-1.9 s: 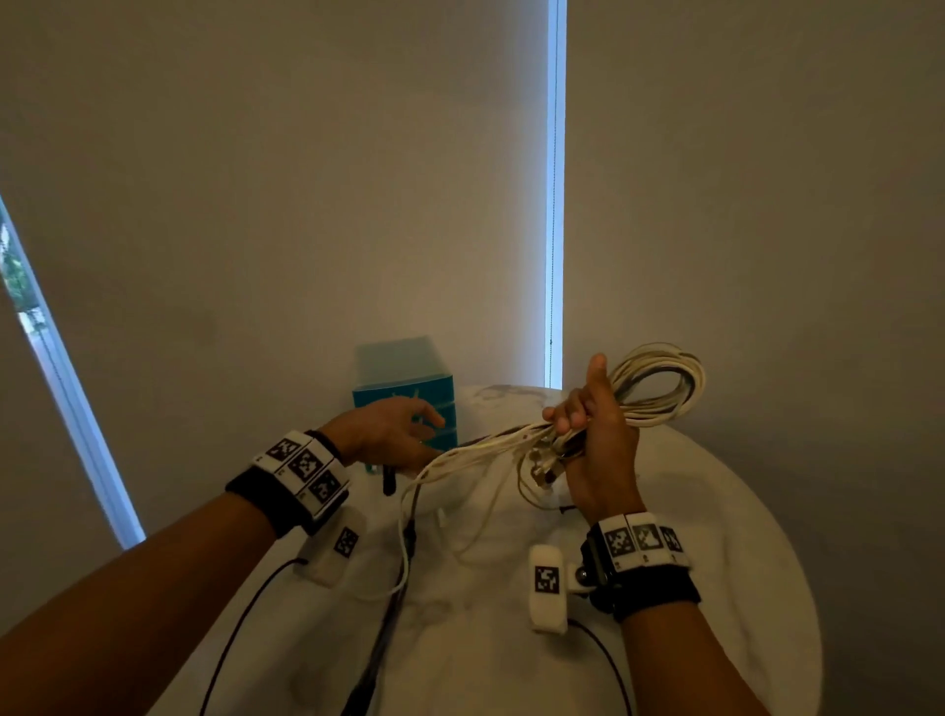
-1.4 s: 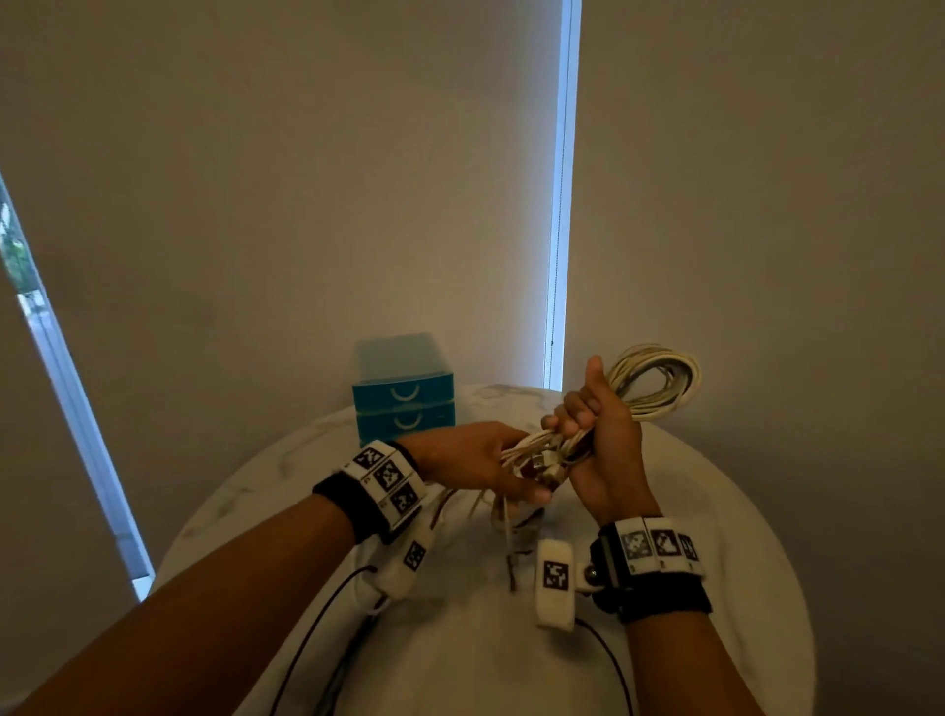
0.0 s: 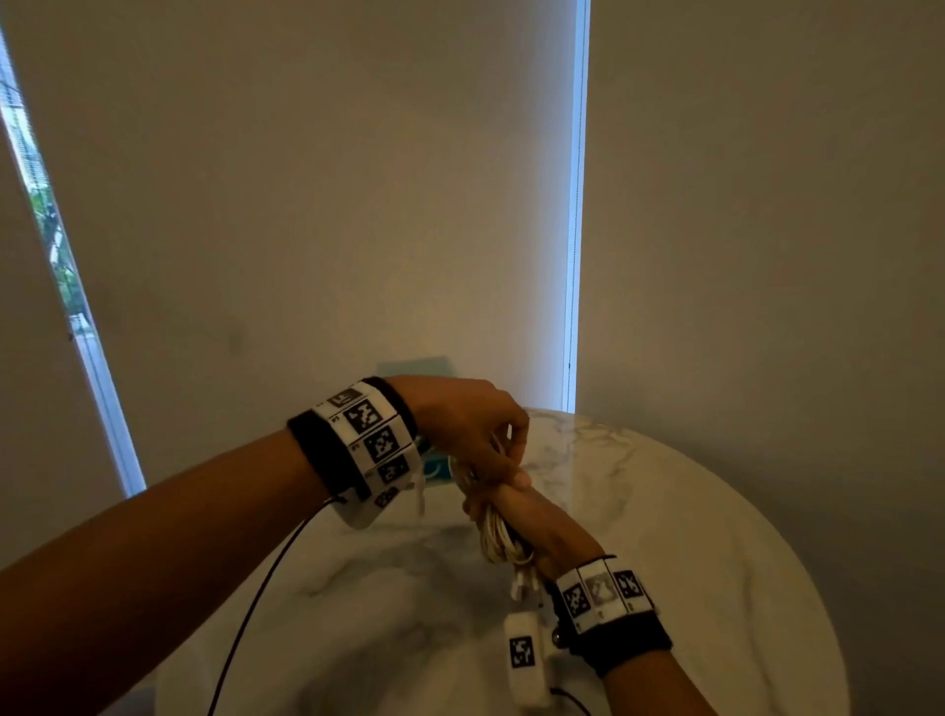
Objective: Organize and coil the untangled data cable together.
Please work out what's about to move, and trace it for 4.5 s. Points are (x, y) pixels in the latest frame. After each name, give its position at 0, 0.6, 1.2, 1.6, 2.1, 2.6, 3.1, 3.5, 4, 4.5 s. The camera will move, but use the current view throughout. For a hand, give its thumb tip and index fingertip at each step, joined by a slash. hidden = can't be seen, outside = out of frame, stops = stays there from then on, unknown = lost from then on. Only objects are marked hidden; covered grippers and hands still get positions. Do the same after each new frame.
bundle of white and black data cables: (495, 517) (498, 504) (478, 502) (491, 488) (481, 493) (493, 491) (533, 472) (522, 484) (475, 521) (477, 492)
left hand: (528, 480)/(511, 460) (482, 456)/(518, 447) (449, 468)/(477, 463) (471, 450)/(526, 426) (484, 441)/(539, 430) (483, 440)/(557, 430) (501, 490)/(499, 436) (463, 473)/(456, 475) (468, 468)/(471, 460) (426, 410)/(421, 410)
right hand: (468, 500)/(460, 495) (477, 523)/(477, 525) (439, 508)/(453, 525) (439, 460)/(452, 490) (433, 463)/(433, 456) (450, 456)/(453, 456) (501, 449)/(485, 451) (494, 470)/(486, 475) (476, 443)/(432, 493) (449, 477)/(442, 480)

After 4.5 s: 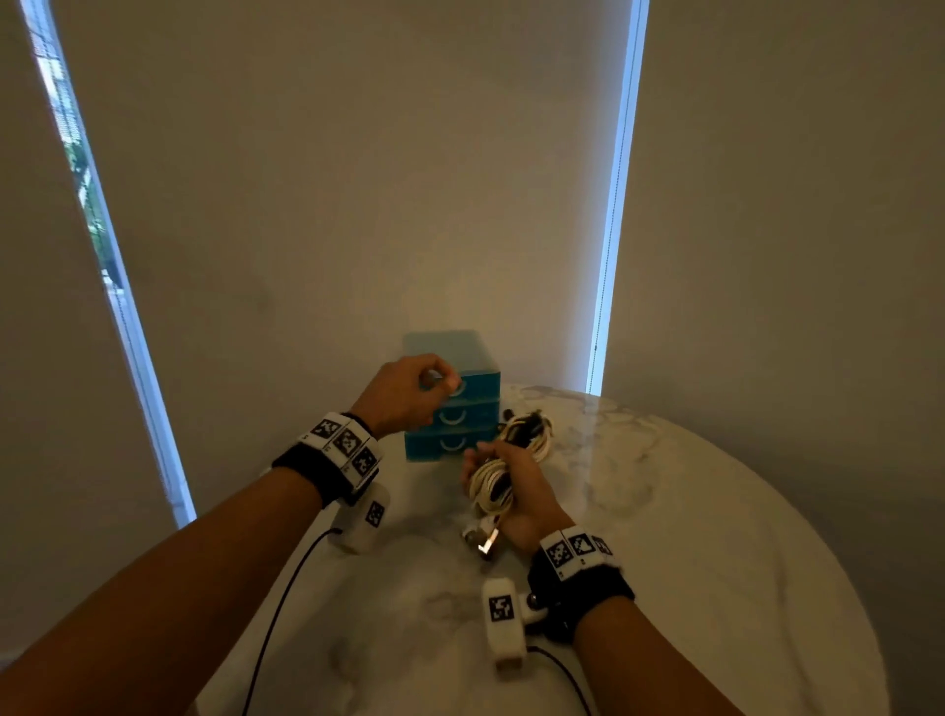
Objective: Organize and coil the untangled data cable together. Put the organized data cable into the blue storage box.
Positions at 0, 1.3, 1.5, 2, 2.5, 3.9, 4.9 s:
bundle of white and black data cables: (505, 466) (592, 420) (615, 324) (492, 409) (500, 434) (498, 433) (486, 427)
blue three-drawer storage box: (452, 399) (441, 403) (423, 429) (406, 443) (401, 441) (415, 443) (417, 441)
blue plastic drawer with white handle: (461, 385) (490, 456) (490, 456) (490, 456) (490, 456) (490, 456) (496, 470)
left hand: (458, 381)/(453, 381) (427, 399)/(433, 363) (449, 388)/(424, 376) (437, 310)/(461, 370) (477, 383)/(459, 371) (471, 376)/(459, 368) (481, 385)/(467, 368)
right hand: (478, 450)/(470, 453) (559, 406)/(562, 414) (568, 334)/(575, 345) (458, 431)/(471, 443) (485, 453)/(491, 455) (501, 401)/(522, 408) (487, 516)/(471, 416)

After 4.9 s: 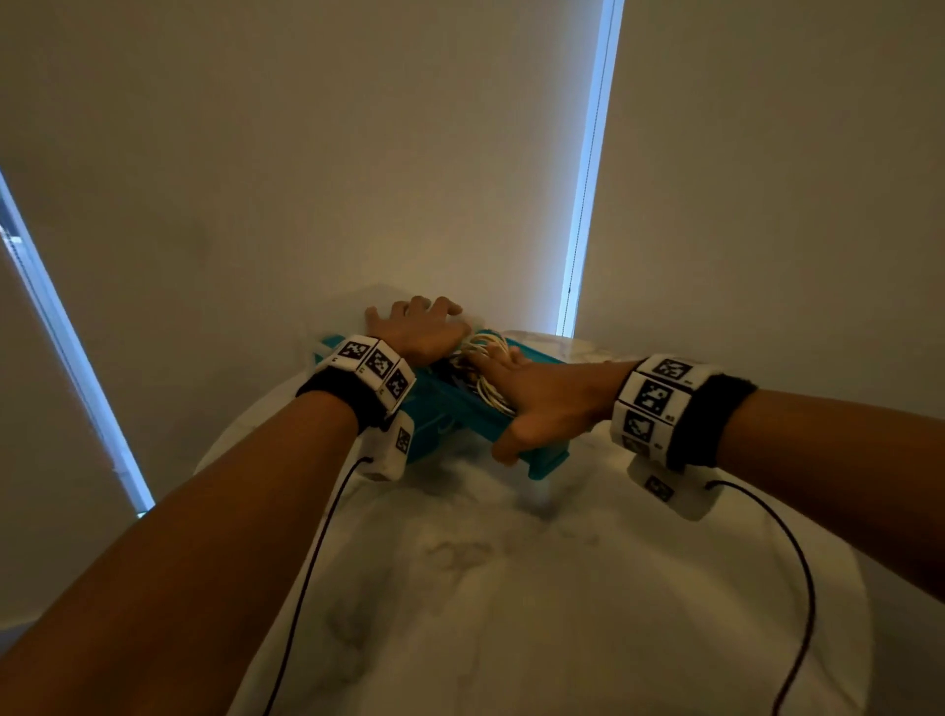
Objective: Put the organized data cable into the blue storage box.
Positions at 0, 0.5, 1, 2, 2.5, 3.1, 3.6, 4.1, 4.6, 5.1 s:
bundle of white and black data cables: (484, 369) (498, 366) (495, 370) (490, 362) (488, 361) (461, 347) (453, 350) (462, 358) (456, 368) (440, 367)
blue three-drawer storage box: (411, 387) (414, 384) (420, 383) (423, 381) (423, 381) (390, 371) stops
blue plastic drawer with white handle: (499, 413) (503, 402) (506, 408) (500, 398) (491, 398) (464, 386) (452, 390) (462, 396) (458, 401) (441, 398)
left hand: (472, 326)/(453, 308) (474, 334)/(449, 309) (494, 355)/(450, 307) (474, 285)/(449, 287) (438, 359)/(441, 350) (427, 320)/(429, 282) (433, 320)/(404, 300) (436, 333)/(416, 301) (447, 336)/(420, 301) (443, 326)/(429, 303)
right hand: (493, 462)/(464, 359) (508, 428)/(489, 343) (529, 487)/(490, 368) (540, 446)/(522, 360) (536, 451)/(513, 367) (501, 426)/(455, 364) (495, 432)/(440, 382) (475, 447)/(435, 366) (489, 460)/(442, 348) (462, 447)/(430, 331)

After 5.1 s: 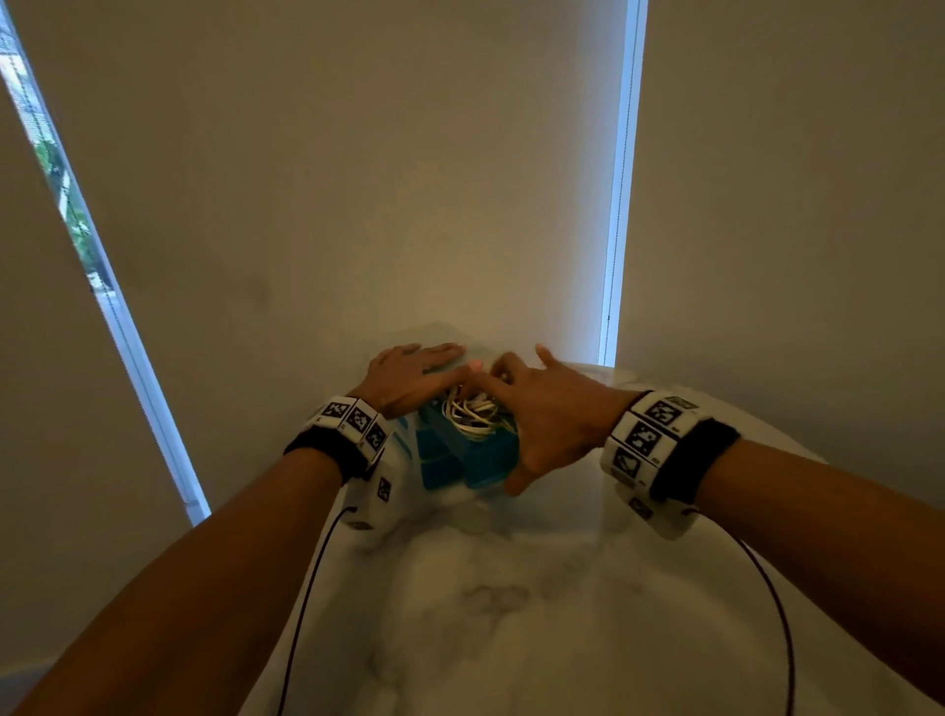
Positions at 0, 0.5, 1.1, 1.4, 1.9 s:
blue three-drawer storage box: (428, 418) (444, 415) (476, 417) (486, 400) (490, 382)
blue plastic drawer with white handle: (475, 438) (464, 422) (484, 411) (495, 381) (495, 381)
left hand: (475, 368)/(463, 344) (474, 358)/(463, 345) (500, 389)/(494, 354) (504, 383)/(507, 345) (495, 366)/(503, 331)
right hand: (496, 489)/(462, 374) (484, 452)/(482, 388) (501, 406)/(517, 365) (531, 472)/(546, 475) (488, 490)/(494, 494)

